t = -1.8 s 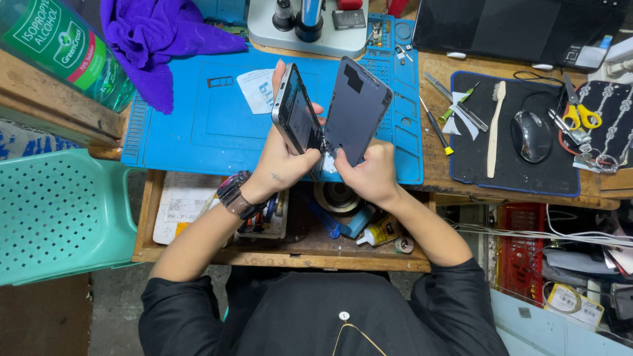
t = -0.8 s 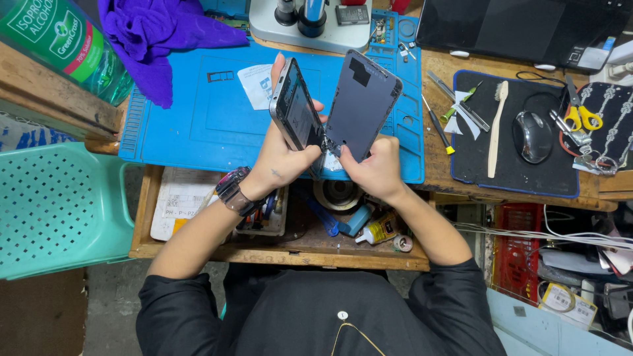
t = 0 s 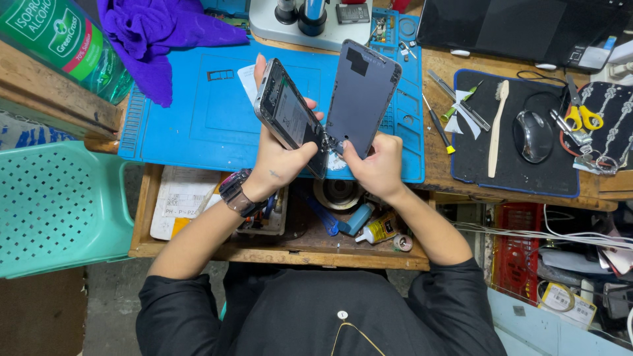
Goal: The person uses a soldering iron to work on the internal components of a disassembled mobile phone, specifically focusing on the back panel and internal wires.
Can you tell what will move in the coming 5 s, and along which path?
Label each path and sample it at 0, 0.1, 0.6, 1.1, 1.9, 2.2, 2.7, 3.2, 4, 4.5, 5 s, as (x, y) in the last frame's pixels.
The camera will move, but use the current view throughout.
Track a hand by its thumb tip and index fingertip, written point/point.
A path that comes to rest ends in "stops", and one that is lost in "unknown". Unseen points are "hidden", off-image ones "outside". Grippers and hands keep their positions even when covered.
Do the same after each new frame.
opened phone body: (291, 114) (291, 114) (286, 113) (284, 115) (272, 112) (269, 109) (268, 100) (286, 105) (331, 107) stops
dark grey phone back cover: (362, 98) (362, 97) (366, 92) (365, 91) (386, 88) (393, 85) (455, 72) (384, 110) (458, 94) (451, 95) (423, 105)
worn white card with blue lettering: (335, 160) (335, 160) (335, 160) (335, 160) (335, 160) (335, 160) (335, 160) (335, 160) (335, 160) (343, 146) (246, 100)
left hand: (312, 145)/(301, 98) (312, 144)/(303, 101) (310, 141)/(299, 98) (306, 138)/(294, 98) (296, 128)/(290, 95) (291, 129)/(289, 96) (266, 101)/(277, 77) (291, 102)/(284, 69) (337, 108)/(368, 86) (338, 180)/(352, 160) (256, 126)/(264, 113)
right hand: (346, 141)/(344, 134) (346, 141)/(345, 133) (348, 139)/(347, 132) (348, 139)/(346, 129) (357, 135)/(358, 129) (361, 133)/(360, 126) (408, 119)/(409, 112) (381, 154)/(390, 109) (436, 131)/(464, 97) (434, 130)/(457, 98) (417, 142)/(441, 105)

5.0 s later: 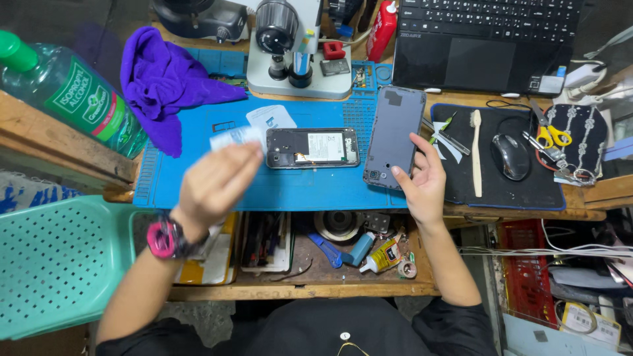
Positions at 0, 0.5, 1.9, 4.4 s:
dark grey phone back cover: (395, 137) (383, 147) (344, 160) (302, 143)
worn white card with blue lettering: (237, 141) hidden (233, 114) (233, 114)
smooth white card with blue lettering: (270, 120) (280, 115) (222, 86) (222, 86)
left hand: (249, 165)/(256, 153) (275, 125)/(269, 99) (333, 190)/(333, 163) (278, 163)/(274, 164)
right hand: (394, 169)/(410, 137) (385, 174)/(396, 144) (344, 216)/(347, 171) outside

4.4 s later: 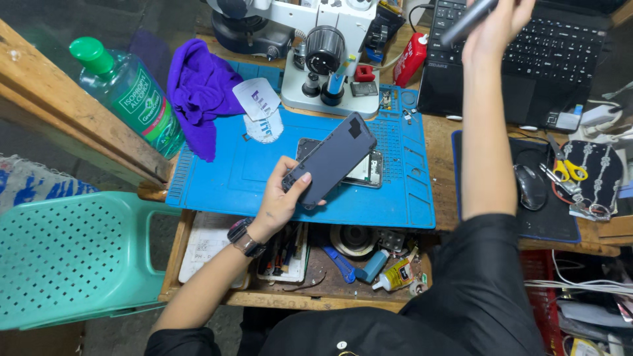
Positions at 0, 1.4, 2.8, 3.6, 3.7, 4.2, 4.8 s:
dark grey phone back cover: (330, 160) (328, 166) (325, 165) (327, 170) (328, 170) (330, 173) (332, 175)
black rotary tool with thin metal tip: (469, 22) (381, 239) (377, 241) (383, 239) (384, 238) (393, 237) (389, 243)
left hand: (307, 177)/(302, 178) (305, 185)/(300, 191) (302, 185)/(299, 190) (306, 187)/(302, 189) stops
right hand: outside (368, 246)/(390, 238) (364, 245)/(385, 238) (369, 242)/(390, 236) (372, 241)/(393, 235) (380, 238)/(403, 234) (375, 249)/(396, 239)

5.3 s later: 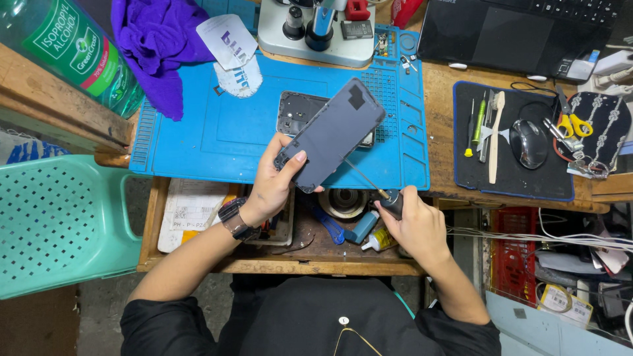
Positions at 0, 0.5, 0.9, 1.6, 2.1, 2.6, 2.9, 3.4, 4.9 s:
black rotary tool with thin metal tip: (392, 202) (386, 208) (389, 204) (387, 203) (385, 203) (388, 203) (388, 202) (395, 201) (408, 200)
right hand: (378, 204)/(403, 200) (371, 211)/(394, 202) (374, 206)/(397, 198) (373, 206)/(397, 199) (373, 206)/(397, 199) (374, 205)/(398, 198) (375, 204)/(398, 198) (380, 202)/(404, 198) (391, 202)/(416, 193)

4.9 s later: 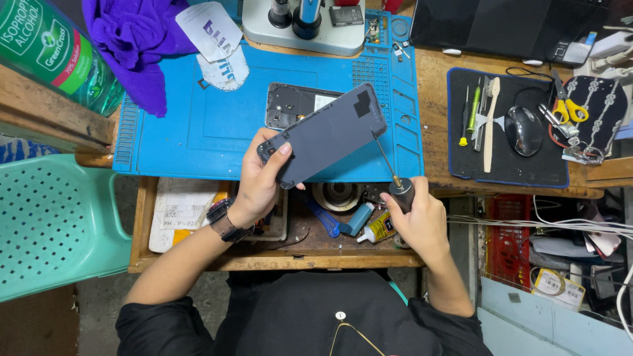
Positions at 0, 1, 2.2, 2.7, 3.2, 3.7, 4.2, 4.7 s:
dark grey phone back cover: (323, 135) (319, 146) (316, 158) (362, 199) (334, 139) (340, 102) (344, 99) (350, 99)
black rotary tool with thin metal tip: (402, 192) (409, 200) (371, 166) (408, 199) (373, 169) (391, 163) (392, 171) (391, 170)
left hand: (286, 144)/(286, 145) (284, 150)/(283, 151) (314, 112)/(301, 74) (339, 181)/(349, 166) (321, 134)/(370, 141) (307, 74)/(375, 91) (309, 73)/(370, 88) (315, 75)/(380, 91)
right hand: (385, 195)/(409, 185) (392, 202)/(416, 190) (344, 175)/(358, 161) (398, 202)/(405, 188) (346, 174)/(360, 155) (365, 182)/(401, 151) (373, 178)/(404, 163) (372, 175)/(403, 160)

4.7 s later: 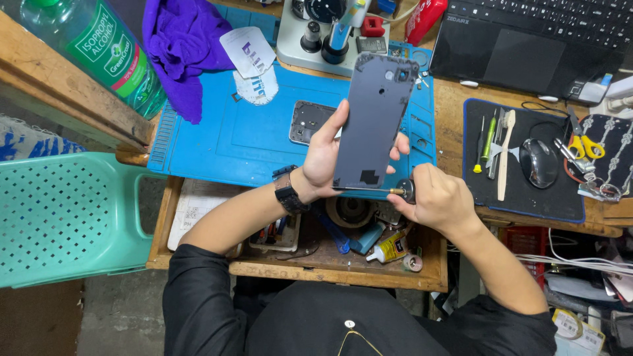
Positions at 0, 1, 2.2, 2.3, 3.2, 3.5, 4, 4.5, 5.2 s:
dark grey phone back cover: (374, 122) (375, 123) (379, 130) (381, 132) (380, 135) (382, 137) (381, 135) (377, 130) (328, 105)
black rotary tool with thin metal tip: (407, 191) (411, 191) (410, 191) (409, 191) (409, 195) (409, 196) (408, 197) (408, 194) (404, 206)
left hand: (343, 98)/(402, 116) (345, 100)/(403, 118) (353, 106)/(405, 128) (355, 108)/(406, 127) (356, 113)/(403, 129) (358, 114)/(405, 128) (356, 111)/(404, 126) (351, 107)/(401, 121) (299, 109)/(356, 107)
right hand: (388, 194)/(419, 182) (390, 205)/(418, 176) (387, 202)/(423, 178) (387, 202)/(422, 178) (387, 208)/(419, 184) (386, 210)/(419, 186) (386, 211)/(422, 188) (384, 213)/(422, 182) (387, 211)/(412, 198)

